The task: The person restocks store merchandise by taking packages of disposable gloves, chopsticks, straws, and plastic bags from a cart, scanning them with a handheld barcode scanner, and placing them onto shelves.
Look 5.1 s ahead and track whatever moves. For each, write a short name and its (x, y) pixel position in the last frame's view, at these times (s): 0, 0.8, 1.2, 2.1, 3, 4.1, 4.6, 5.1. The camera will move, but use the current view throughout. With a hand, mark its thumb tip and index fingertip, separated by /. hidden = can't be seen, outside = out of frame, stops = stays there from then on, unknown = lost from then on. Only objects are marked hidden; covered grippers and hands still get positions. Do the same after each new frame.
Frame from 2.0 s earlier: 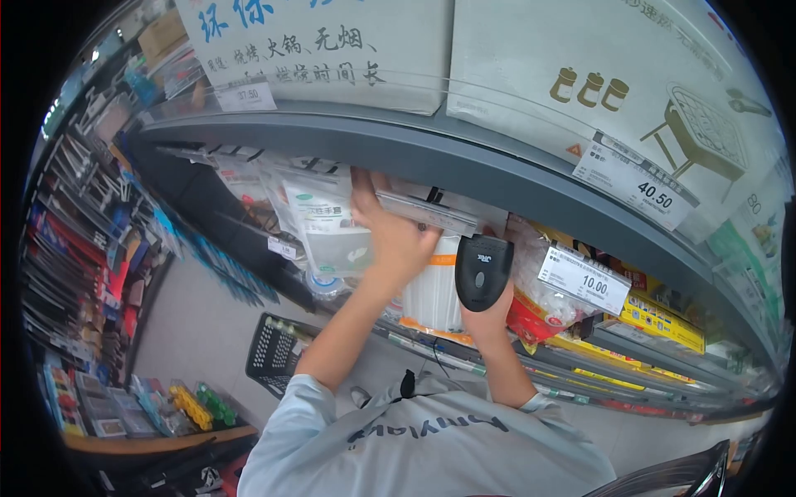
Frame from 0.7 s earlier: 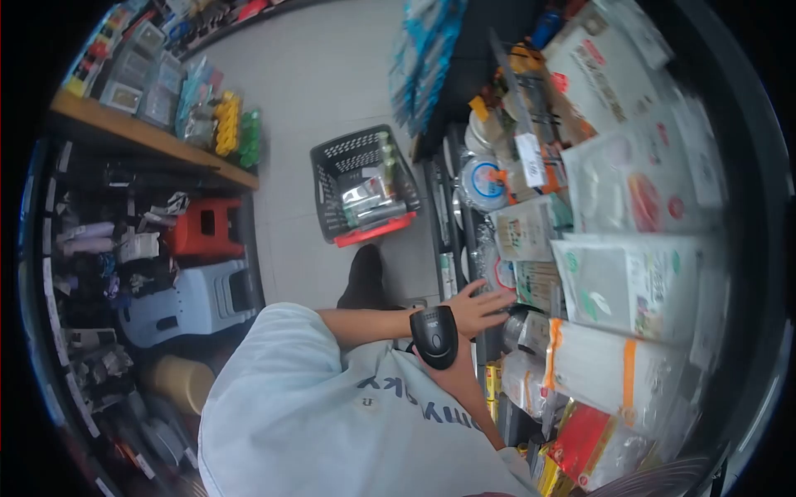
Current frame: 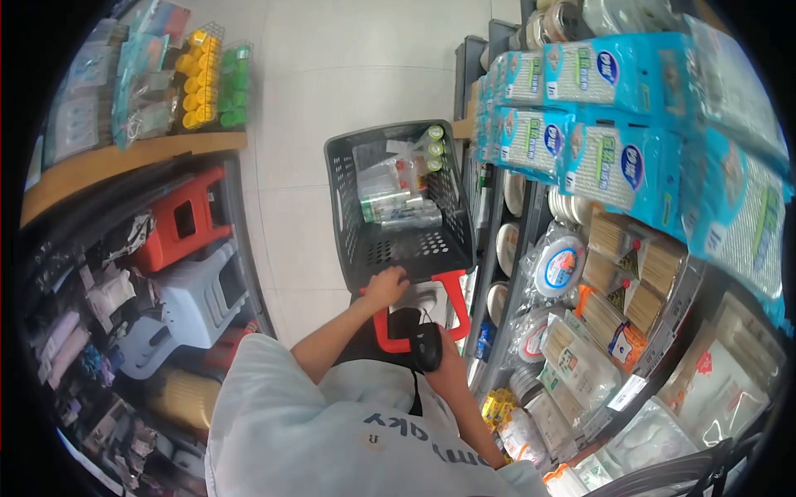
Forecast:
black handheld barcode scanner: (427, 347) hidden hidden (439, 352) (550, 478) outside outside outside
white disposable gloves pack with red label: (377, 168) (379, 184) (385, 200) (379, 189) (538, 419) (576, 493) (583, 474) (574, 440)
left hand: (406, 281)/(402, 273) (382, 174)/(380, 174) (380, 170)/(381, 166) (376, 167)/(375, 169) outside outside outside/(579, 496) (604, 471)/(600, 473)

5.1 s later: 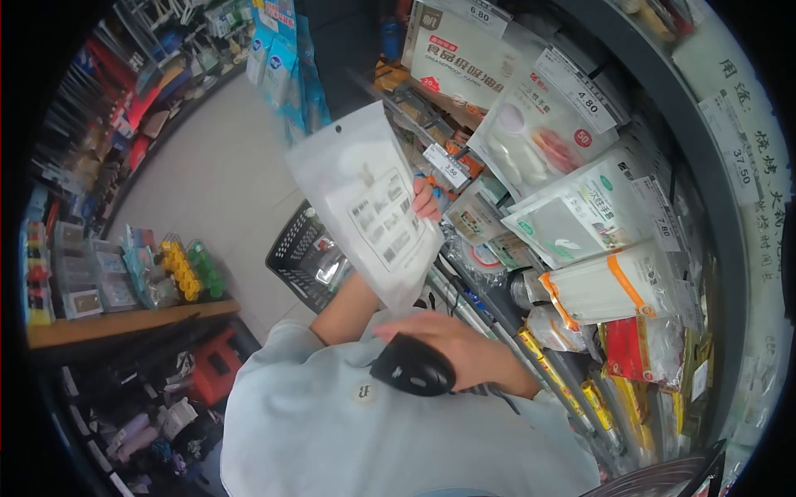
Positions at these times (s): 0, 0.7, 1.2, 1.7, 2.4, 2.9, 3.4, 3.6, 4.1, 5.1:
black handheld barcode scanner: (414, 367) (481, 294) (504, 292) (527, 256) (558, 209) (565, 186) (562, 176) (559, 180) (417, 259) outside
white disposable gloves pack with red label: (369, 205) (380, 182) (446, 188) (492, 197) (527, 161) (530, 143) (525, 138) stops
left hand: (391, 184)/(415, 194) (427, 162)/(440, 183) (419, 163)/(432, 180) (433, 166)/(435, 176) (547, 105)/(527, 84) (554, 92)/(533, 54) (555, 97)/(519, 51) (543, 121)/(505, 72) (394, 266)/(377, 245) outside
right hand: (416, 376)/(390, 332) (453, 323)/(458, 300) (472, 318)/(481, 272) (497, 270)/(508, 253) (528, 222)/(537, 214) (535, 196)/(546, 184) (533, 183)/(541, 177) (531, 189)/(535, 185) (406, 274)/(416, 259) outside

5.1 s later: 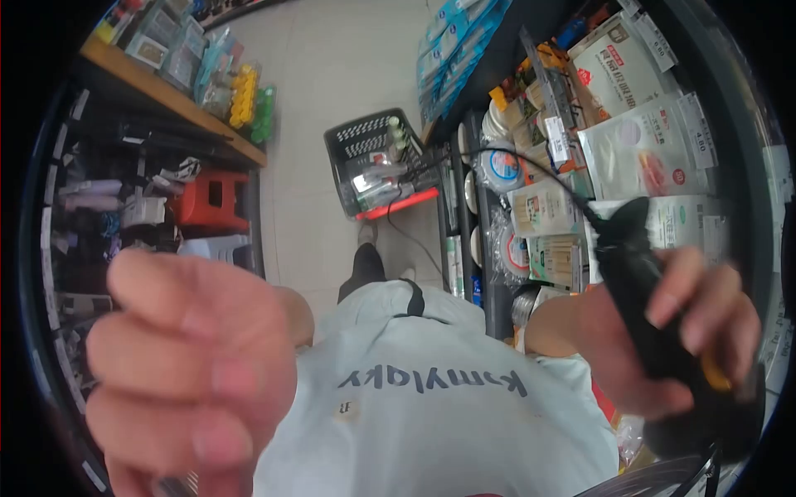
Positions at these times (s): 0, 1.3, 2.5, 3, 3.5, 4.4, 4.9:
black handheld barcode scanner: (678, 360) (405, 116) (395, 282) (408, 328) (421, 392) (443, 432) (429, 466)
black basket cart with red handle: (379, 164) (379, 164) (396, 218) (392, 257) (407, 320) (419, 378) (422, 412)
left hand: outside (338, 114)/(335, 105) (386, 292)/(378, 276) (393, 344)/(388, 326) (408, 405)/(406, 393) (425, 452)/(422, 444) (417, 477)/(411, 470)
right hand: (660, 402)/(716, 383) (363, 119)/(377, 97) (396, 299)/(395, 284) (407, 341)/(407, 331) (423, 401)/(423, 395) (437, 442)/(441, 438) (426, 473)/(429, 466)

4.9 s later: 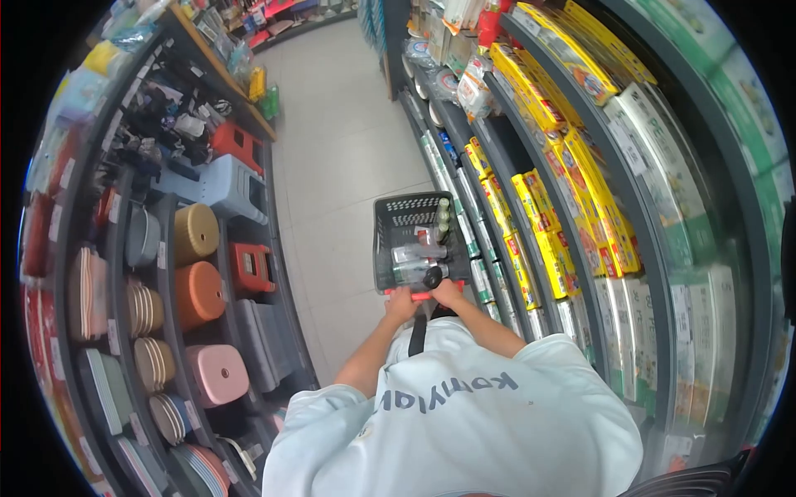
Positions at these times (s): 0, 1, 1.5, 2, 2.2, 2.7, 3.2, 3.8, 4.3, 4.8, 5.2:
black handheld barcode scanner: (433, 277) (474, 375) (464, 417) (464, 445) (472, 461) (484, 468) (483, 439) (485, 429) (503, 401) (501, 402) (478, 379)
black basket cart with red handle: (419, 242) (438, 322) (448, 350) (450, 380) (450, 394) (454, 414) (447, 386) (430, 352) stops
green and white three-roll pack of plastic bags: (355, 75) (355, 75) (355, 75) (355, 75) (355, 75) (355, 75) (355, 75) (355, 75) (431, 350) (435, 350) (438, 343)
left hand: (421, 302)/(411, 291) (454, 396)/(452, 385) (442, 428)/(441, 416) (441, 445)/(439, 434) (450, 456)/(449, 450) (452, 477)/(454, 473) (451, 461)/(451, 449) (421, 372)/(417, 369) (416, 358)/(412, 353) (420, 357)/(418, 351) (432, 354)/(423, 350)
right hand: (432, 291)/(435, 286) (473, 384)/(472, 375) (461, 426)/(466, 415) (461, 455)/(463, 444) (472, 469)/(472, 458) (479, 477)/(480, 470) (478, 446)/(485, 440) (472, 428)/(477, 419) (486, 408)/(488, 405) (486, 408)/(487, 405) (473, 384)/(477, 376)

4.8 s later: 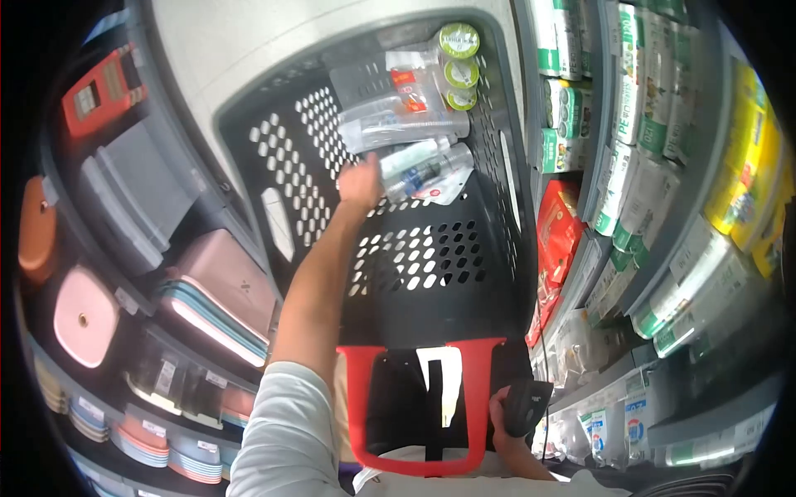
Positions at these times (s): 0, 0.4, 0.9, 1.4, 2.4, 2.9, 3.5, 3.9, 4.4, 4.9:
black handheld barcode scanner: (526, 406) (491, 439) (514, 480) outside outside outside (433, 496) (418, 484) (382, 477) (391, 462)
black basket cart with red handle: (388, 193) (388, 193) (388, 193) (388, 193) (388, 193) (388, 193) (401, 211) (423, 247) (457, 312) (472, 347)
green and white three-roll pack of plastic bags: (410, 165) (388, 263) (412, 463) outside (339, 466) (399, 489) (386, 439) (392, 438) (393, 427) (413, 442)
left hand: (373, 180)/(370, 165) (355, 293)/(332, 251) (375, 447)/(370, 387) outside/(361, 445) (317, 469)/(327, 406) (381, 475)/(383, 441) (380, 432)/(380, 404) (387, 439)/(386, 410) (382, 430)/(382, 404) (404, 449)/(402, 427)
right hand: (491, 403)/(494, 399) (471, 453)/(493, 429) (460, 492)/(484, 464) outside (450, 495)/(478, 488) outside (446, 496)/(441, 493) (415, 491)/(425, 479) (381, 487)/(388, 469) (378, 472)/(386, 457)

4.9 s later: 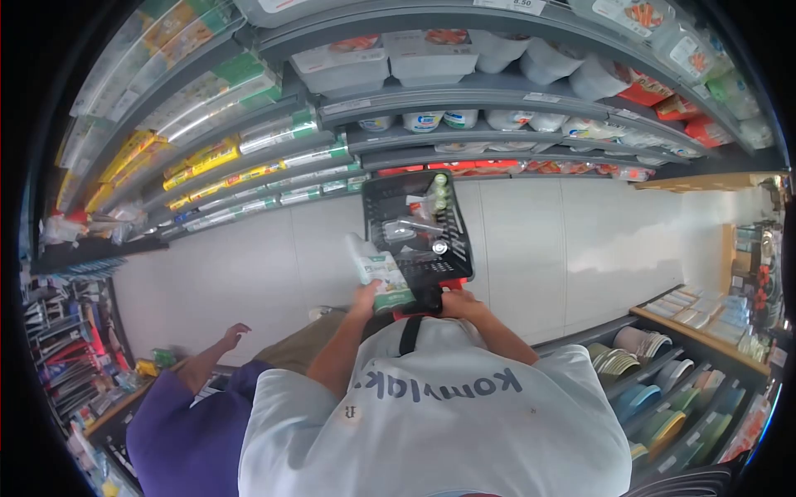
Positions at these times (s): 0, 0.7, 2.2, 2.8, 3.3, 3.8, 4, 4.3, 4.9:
black handheld barcode scanner: (429, 299) (393, 300) (473, 268) (475, 277) (348, 321) (344, 333) (357, 334) (361, 324) (366, 307)
black basket cart with red handle: (418, 231) (416, 230) hidden (347, 272) stops
green and white three-roll pack of plastic bags: (382, 275) (401, 239) (404, 233) (396, 241) (327, 194) (313, 205) (320, 205) (375, 182) (354, 179)
left hand: (379, 280)/(380, 279) (391, 245)/(396, 243) (383, 247)/(385, 289) (358, 217)/(388, 224) (327, 196)/(348, 255) (319, 205)/(320, 274) (319, 200)/(332, 263) (341, 157)/(373, 173) (327, 150)/(360, 168)
right hand: (435, 314)/(444, 306) (394, 314)/(408, 315) (446, 258)/(453, 245) (414, 263)/(454, 250) (308, 327)/(324, 303) (307, 331)/(316, 321) (321, 327)/(331, 313) (326, 320)/(337, 306) (328, 304)/(341, 291)

